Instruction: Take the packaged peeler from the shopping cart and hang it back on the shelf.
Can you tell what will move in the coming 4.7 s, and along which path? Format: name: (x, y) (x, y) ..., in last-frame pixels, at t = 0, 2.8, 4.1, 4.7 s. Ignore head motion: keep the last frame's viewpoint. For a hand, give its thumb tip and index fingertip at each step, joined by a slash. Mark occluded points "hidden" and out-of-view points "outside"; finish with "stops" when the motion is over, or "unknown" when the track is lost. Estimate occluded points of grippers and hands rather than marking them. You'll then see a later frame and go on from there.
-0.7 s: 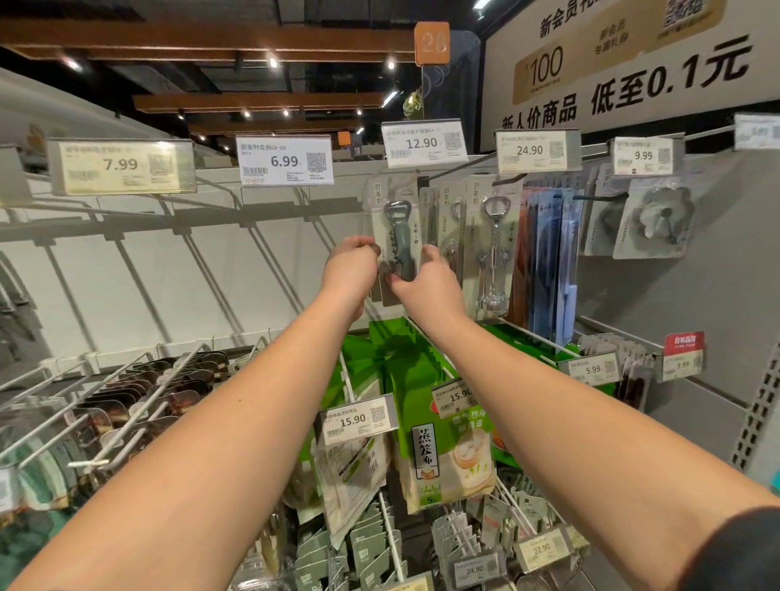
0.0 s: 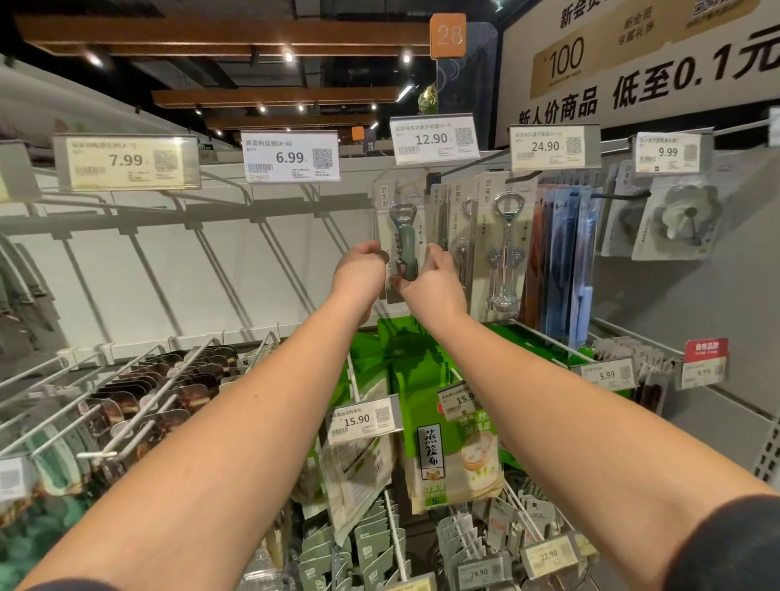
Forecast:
right hand: (398, 275)/(424, 253) outside outside outside

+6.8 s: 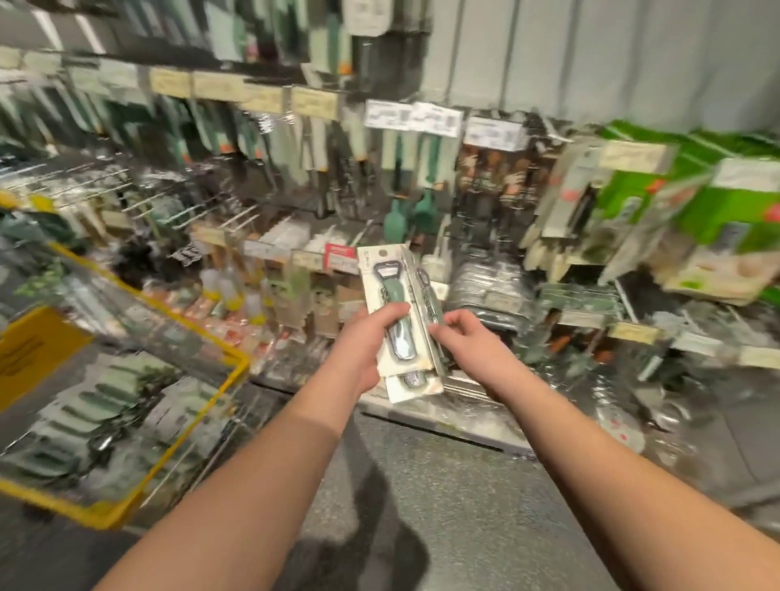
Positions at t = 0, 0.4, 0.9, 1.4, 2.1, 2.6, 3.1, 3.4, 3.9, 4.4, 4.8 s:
packaged green corkscrew opener: (429, 311) (776, 345) outside outside outside outside outside outside outside outside outside
packaged green corkscrew opener: (395, 311) (674, 327) outside outside outside outside outside outside outside outside outside
packaged green corkscrew opener: (408, 353) (655, 373) outside outside outside outside outside outside outside outside (778, 133)
left hand: (409, 313)/(405, 306) (675, 332)/(655, 320) outside outside outside outside outside outside outside outside outside
right hand: (427, 320)/(434, 326) (701, 350)/(699, 350) outside outside outside outside outside outside outside outside outside

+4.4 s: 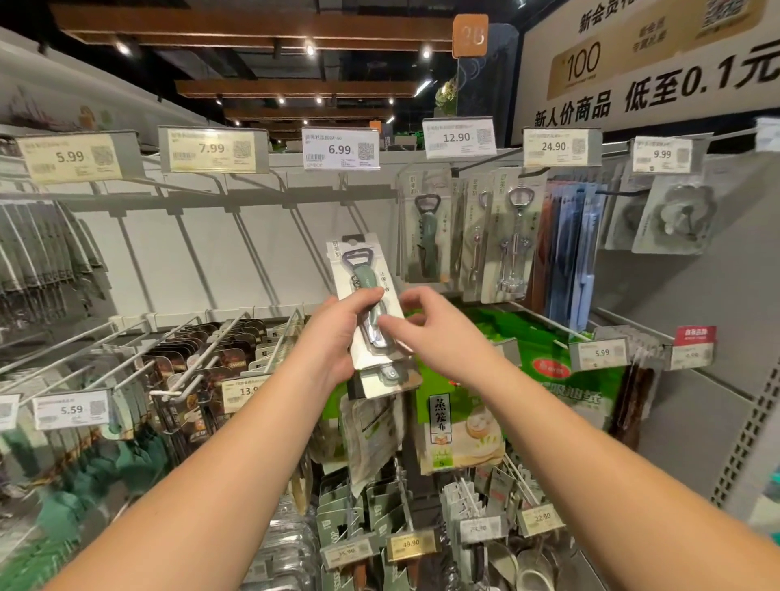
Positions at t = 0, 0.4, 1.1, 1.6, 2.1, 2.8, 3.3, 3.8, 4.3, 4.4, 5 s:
packaged green corkscrew opener: (367, 302) (386, 326) (441, 263) (456, 230) (440, 229) (429, 228) (429, 227) (443, 206) stops
packaged green corkscrew opener: (379, 344) (378, 345) (363, 323) (372, 309) (368, 314) (360, 314) (371, 312) (404, 304) (456, 246) (459, 236) (454, 232)
left hand: (385, 298)/(384, 298) (401, 312)/(399, 312) (355, 294)/(368, 290) (365, 283)/(378, 279) (361, 288)/(375, 282) (352, 288)/(365, 285) (364, 284)/(375, 280) (399, 278)/(410, 269) (432, 241)/(445, 242) (432, 239)/(444, 237) (425, 242)/(433, 239)
right hand: (378, 315)/(392, 298) (379, 340)/(397, 325) (432, 294)/(449, 273) (444, 257)/(463, 236) (431, 252)/(463, 237) (420, 252)/(454, 238) (420, 251)/(463, 232) (391, 344)/(418, 306) (439, 279)/(480, 242) (441, 270)/(481, 236) (436, 266)/(475, 234)

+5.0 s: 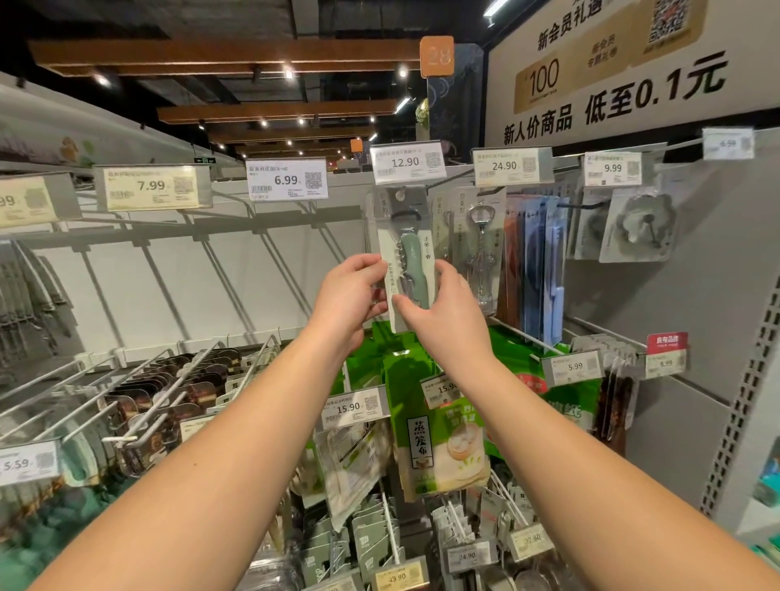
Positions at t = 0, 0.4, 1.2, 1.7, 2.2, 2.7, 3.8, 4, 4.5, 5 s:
packaged green corkscrew opener: (409, 256) (405, 249) (399, 247) (392, 275) stops
left hand: (383, 266)/(392, 263) (379, 268)/(380, 264) (368, 278)/(371, 267) (279, 357)/(279, 350) outside unknown
right hand: (395, 290)/(436, 254) (392, 285)/(429, 254) (383, 286)/(425, 251) (369, 355)/(372, 333) outside outside outside outside outside outside

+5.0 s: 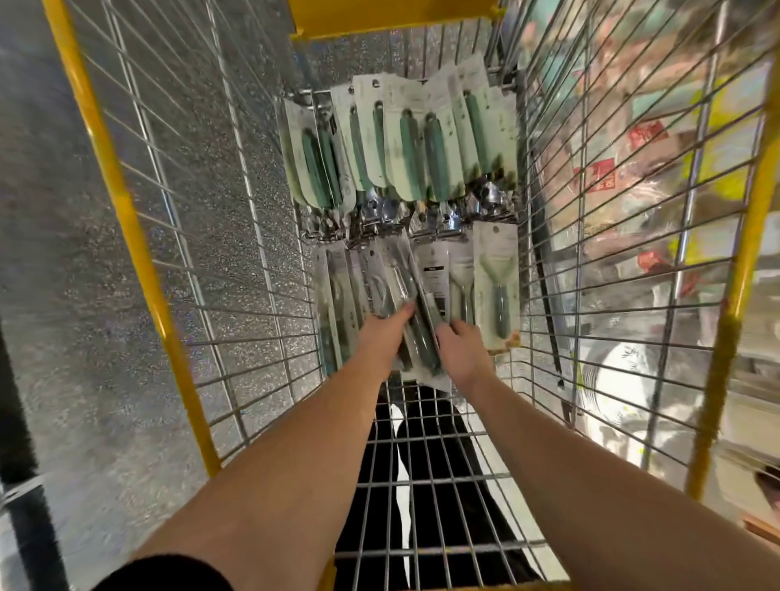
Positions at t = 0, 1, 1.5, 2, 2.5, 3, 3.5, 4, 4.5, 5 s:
packaged green peeler: (423, 311) (434, 315) (608, 423) hidden hidden hidden hidden hidden hidden hidden
packaged green peeler: (400, 305) (401, 307) (504, 452) hidden hidden hidden hidden hidden hidden hidden
bunch of packaged green peelers: (378, 302) (363, 312) (382, 451) hidden hidden hidden hidden hidden hidden hidden
left hand: (423, 289)/(383, 314) (408, 301)/(411, 309) (557, 455)/(560, 409) unknown
right hand: (432, 324)/(428, 332) (414, 309)/(427, 296) (587, 479)/(567, 328) unknown

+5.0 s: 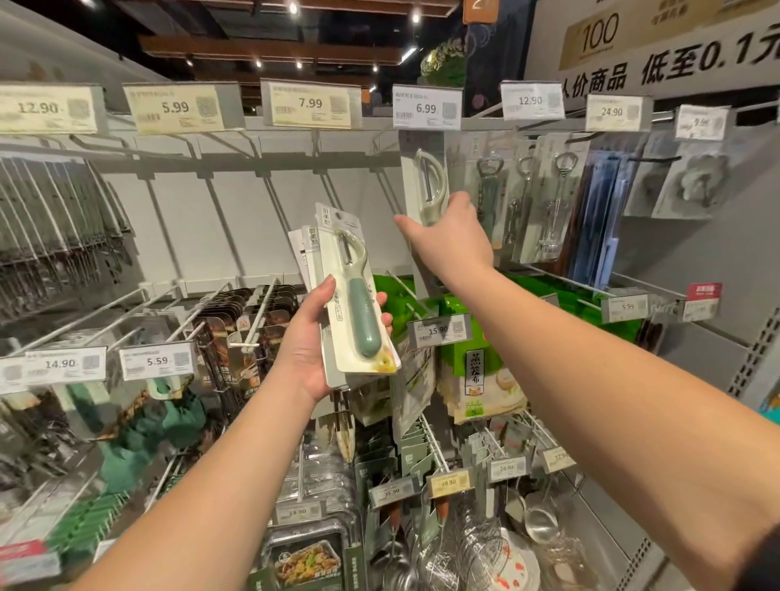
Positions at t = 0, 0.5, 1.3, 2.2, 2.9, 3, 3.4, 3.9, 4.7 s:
packaged green peeler: (428, 210) (408, 201) (386, 199) (381, 193) (377, 208) stops
packaged green peeler: (356, 292) (351, 265) (345, 248) (323, 270) (369, 345) (374, 344) (397, 294) (433, 239) (422, 212)
bunch of packaged green peelers: (321, 307) (321, 280) (318, 259) (291, 281) (337, 355) (338, 356) (325, 349) (331, 323) (330, 299)
left hand: (341, 281)/(379, 291) (345, 251)/(376, 267) (338, 237)/(366, 247) (319, 257)/(346, 269) (357, 337)/(369, 346) (359, 340)/(372, 348) (338, 327)/(352, 337) (338, 297)/(360, 314) (339, 274)/(355, 286)
right hand: (400, 212)/(449, 204) (386, 213)/(431, 195) (368, 205)/(403, 193) (356, 204)/(376, 200) (333, 321)/(340, 338) (334, 321)/(345, 336) (368, 282)/(386, 284) (402, 235)/(450, 209) (392, 203)/(444, 177)

